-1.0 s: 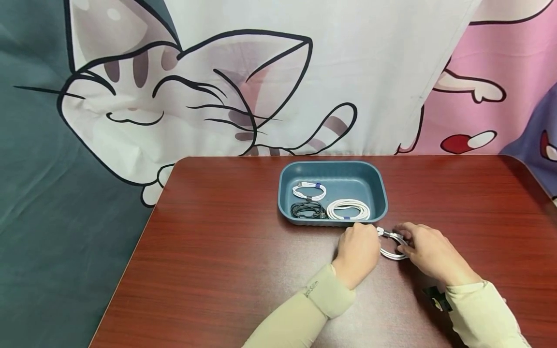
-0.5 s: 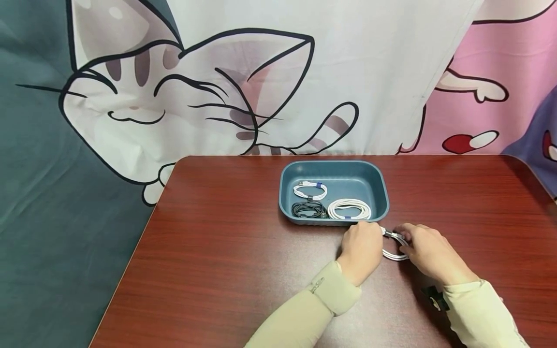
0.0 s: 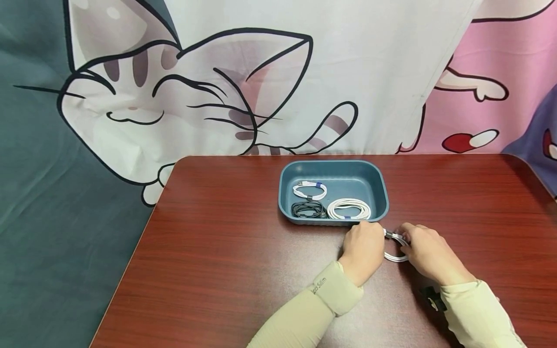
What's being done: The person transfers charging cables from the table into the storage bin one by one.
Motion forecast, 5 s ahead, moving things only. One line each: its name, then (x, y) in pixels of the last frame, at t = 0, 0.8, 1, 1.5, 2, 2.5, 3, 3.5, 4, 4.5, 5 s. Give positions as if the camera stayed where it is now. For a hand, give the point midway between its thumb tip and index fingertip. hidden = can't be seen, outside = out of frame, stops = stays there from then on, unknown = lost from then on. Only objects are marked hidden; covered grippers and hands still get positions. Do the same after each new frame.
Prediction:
coiled white charging cable with gray strap: (395, 246) (396, 245) (396, 245) (399, 246) (400, 243) (398, 240) (397, 236) (394, 232) (388, 226) (383, 220) (378, 213)
left hand: (377, 239) (378, 238) (378, 238) (381, 243) (381, 240) (380, 239) (379, 235) (378, 231) (373, 225) (369, 217) (365, 209)
right hand: (402, 244) (405, 244) (405, 244) (408, 245) (411, 243) (410, 240) (410, 236) (407, 231) (402, 224) (398, 216) (389, 209)

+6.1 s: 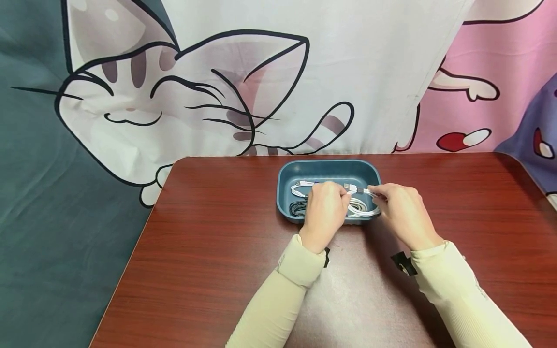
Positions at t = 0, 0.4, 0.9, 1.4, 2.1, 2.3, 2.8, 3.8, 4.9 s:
coiled white charging cable with gray strap: (363, 201) (359, 196) (355, 190) (353, 186) (352, 181) (352, 180) (351, 180) (347, 185) (347, 187)
left hand: (348, 201) (347, 195) (341, 188) (337, 180) (334, 175) (333, 174) (334, 174) (335, 184) (335, 186)
right hand: (373, 193) (370, 189) (365, 183) (362, 178) (361, 173) (360, 172) (357, 172) (355, 175) (352, 182)

